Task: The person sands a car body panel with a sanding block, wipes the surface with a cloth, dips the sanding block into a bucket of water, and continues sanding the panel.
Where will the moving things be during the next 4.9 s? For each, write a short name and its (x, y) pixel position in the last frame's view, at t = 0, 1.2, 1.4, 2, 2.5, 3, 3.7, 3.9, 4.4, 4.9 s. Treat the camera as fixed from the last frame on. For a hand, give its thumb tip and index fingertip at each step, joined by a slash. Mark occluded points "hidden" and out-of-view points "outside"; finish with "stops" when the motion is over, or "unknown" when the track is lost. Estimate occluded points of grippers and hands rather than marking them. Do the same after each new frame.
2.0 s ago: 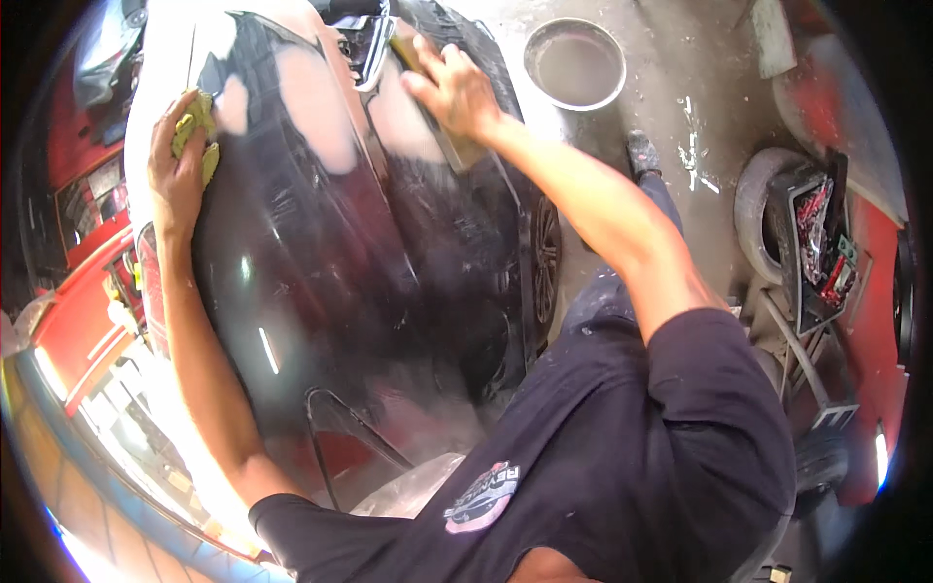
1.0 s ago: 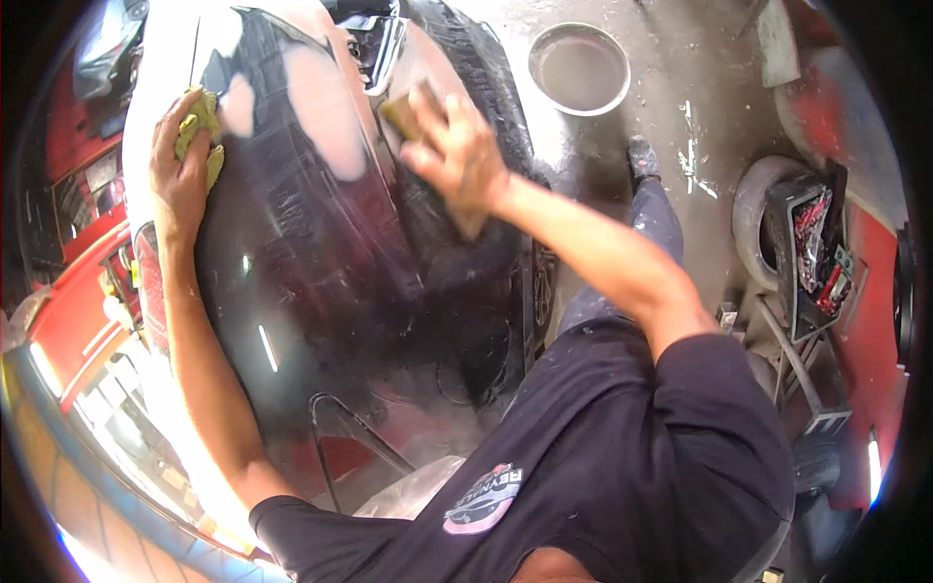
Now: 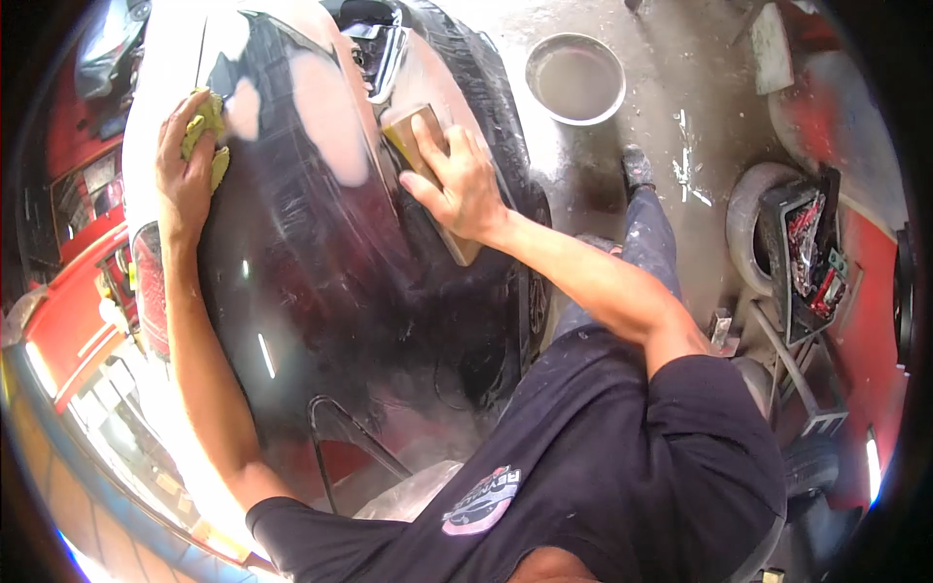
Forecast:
long sanding block: (436, 184) (457, 130) (442, 182) (471, 128) (447, 199) (458, 127) (446, 172) (458, 144) (454, 193) (470, 119)
yellow-green cloth: (206, 134) (212, 117) (213, 129) (225, 110) (204, 131) (213, 113) (200, 123) (219, 116) (201, 129) (217, 109)
left hand: (208, 124)/(209, 86) (207, 115)/(211, 75) (210, 123)/(213, 84) (215, 109)/(219, 71) (202, 124)/(203, 87) (210, 111)/(212, 72) (204, 115)/(204, 77) (213, 112)/(217, 76) (203, 122)/(206, 85) (213, 104)/(216, 67)
right hand: (411, 153)/(426, 100) (427, 123)/(428, 84) (426, 148)/(431, 108) (438, 133)/(447, 87) (418, 172)/(433, 119) (425, 114)/(437, 64) (426, 152)/(432, 104) (430, 131)/(444, 86) (433, 179)/(431, 145) (444, 113)/(448, 76)

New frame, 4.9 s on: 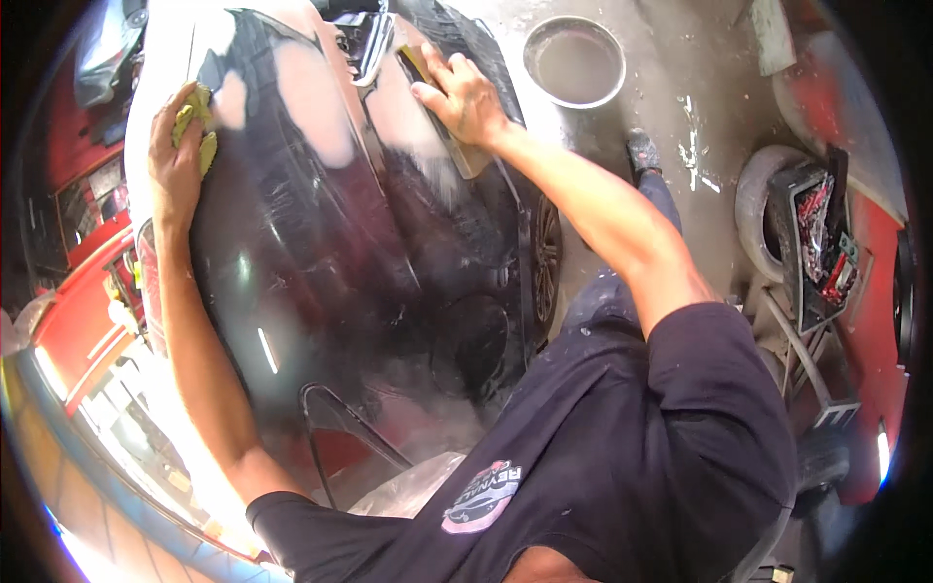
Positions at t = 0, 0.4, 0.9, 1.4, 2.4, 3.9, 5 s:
long sanding block: (443, 111) (440, 82) (411, 152) (423, 119) (430, 186) (425, 178) (751, 209)
yellow-green cloth: (194, 125) (199, 129) (187, 146) (190, 130) (187, 139) (188, 140) hidden
left hand: (190, 121)/(190, 86) (196, 121)/(196, 87) (184, 137)/(183, 104) (187, 126)/(187, 91) (185, 129)/(184, 94) (185, 131)/(185, 96) (410, 97)/(414, 78)
right hand: (416, 107)/(417, 71) (410, 67)/(427, 35) (382, 122)/(389, 75) (390, 109)/(395, 58) (405, 159)/(415, 104) (399, 152)/(406, 102) (755, 184)/(762, 176)

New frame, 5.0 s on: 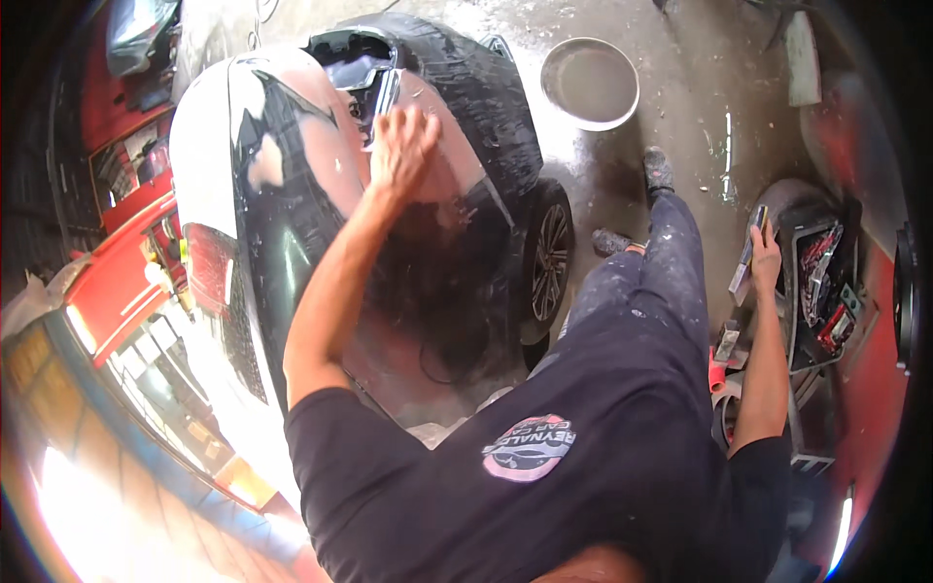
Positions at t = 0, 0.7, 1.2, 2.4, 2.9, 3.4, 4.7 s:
long sanding block: (748, 251) (749, 240) (763, 226) (688, 276) (717, 288) (721, 282) (716, 299)
yellow-green cloth: hidden (482, 250) (383, 82) (662, 284) (695, 289) (698, 280) (696, 296)
left hand: (423, 138)/(427, 121) (494, 284)/(500, 263) (393, 116)/(404, 88) (464, 206)/(431, 165) (455, 166)/(417, 127) (462, 200)/(434, 161) (495, 269)/(476, 232)
right hand: (756, 228)/(767, 219) (750, 212)/(761, 203) (763, 196)/(770, 185) (710, 249)/(672, 242) (743, 263)/(706, 250) (746, 263)/(719, 248) (743, 280)/(717, 265)

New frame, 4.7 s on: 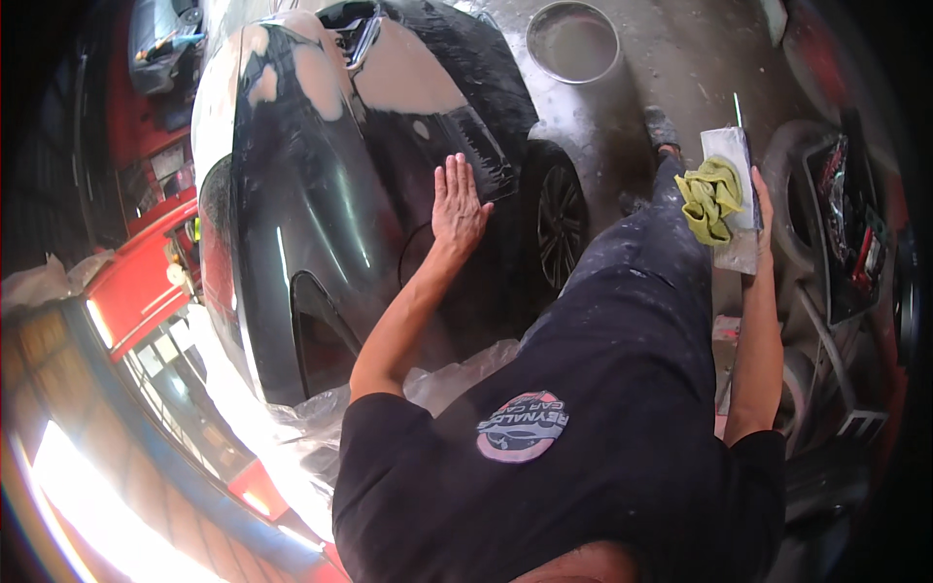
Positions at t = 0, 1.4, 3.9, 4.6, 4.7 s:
long sanding block: (732, 200) (742, 198) (719, 32) outside outside
yellow-green cloth: (709, 200) (718, 198) (694, 48) outside outside
left hand: (490, 202)/(466, 161) (503, 211)/(483, 169) (499, 571)/(540, 576) unknown
right hand: (754, 170)/(722, 161) (763, 166)/(733, 157) outside outside outside

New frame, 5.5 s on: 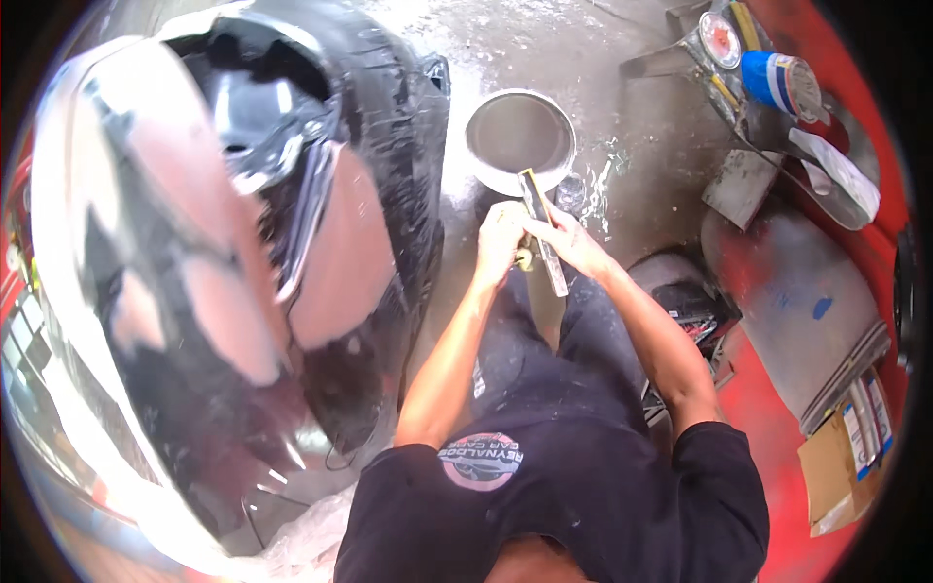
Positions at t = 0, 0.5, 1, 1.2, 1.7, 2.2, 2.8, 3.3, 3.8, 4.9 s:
long sanding block: (542, 233) (542, 140) (528, 161) (580, 173) (524, 195) (375, 154) (358, 197) (363, 222) (377, 149) (359, 212)
yellow-green cloth: (522, 255) (502, 130) (506, 155) (518, 180) (313, 263) (112, 274) (106, 260) (94, 265) (103, 246) (101, 263)
left hand: (521, 215)/(520, 205) (510, 135)/(507, 123) (519, 156)/(514, 151) (536, 183)/(528, 170) (320, 316)/(327, 292) (134, 291)/(112, 253) (130, 267)/(113, 226) (115, 274)/(96, 232) (123, 261)/(106, 216) (119, 277)/(104, 236)
right hand: (527, 221)/(522, 196) (529, 128)/(539, 122) (526, 140)/(522, 147) (575, 150)/(565, 150) (517, 177)/(523, 145) (353, 149)/(380, 96) (350, 184)/(360, 143) (348, 211)/(358, 167) (357, 159)/(357, 133) (343, 200)/(352, 156)

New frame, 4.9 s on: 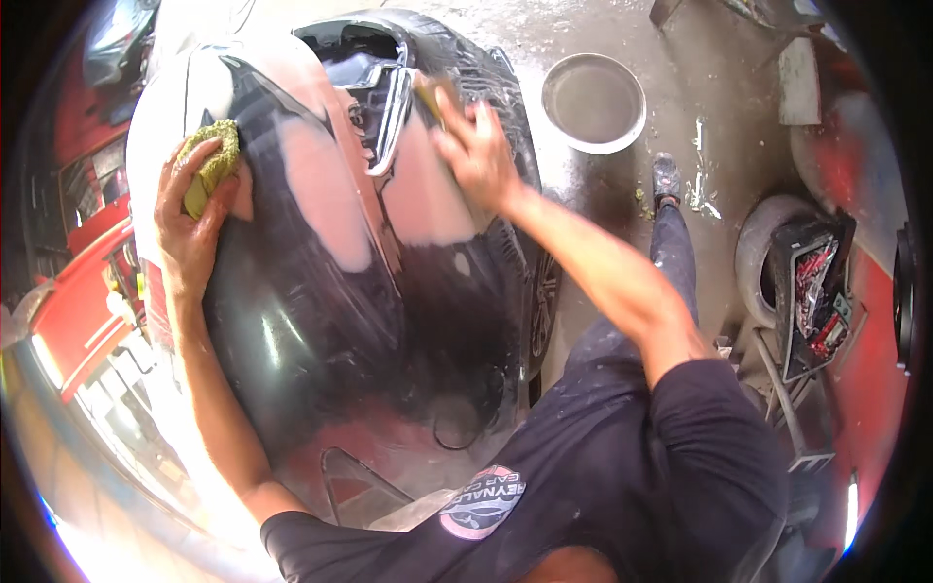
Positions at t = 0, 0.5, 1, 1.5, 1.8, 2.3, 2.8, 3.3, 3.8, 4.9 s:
long sanding block: (455, 146) (460, 118) (449, 115) (455, 159) (460, 184) (476, 113) (460, 155) (468, 163) (467, 118) (453, 128)
right hand: (437, 137)/(436, 96) (433, 131)/(431, 86) (433, 115)/(434, 75) (440, 151)/(436, 109) (442, 171)/(439, 139) (449, 128)/(452, 89) (443, 146)/(446, 107) (446, 150)/(447, 110) (444, 129)/(448, 89) (435, 119)/(439, 78)

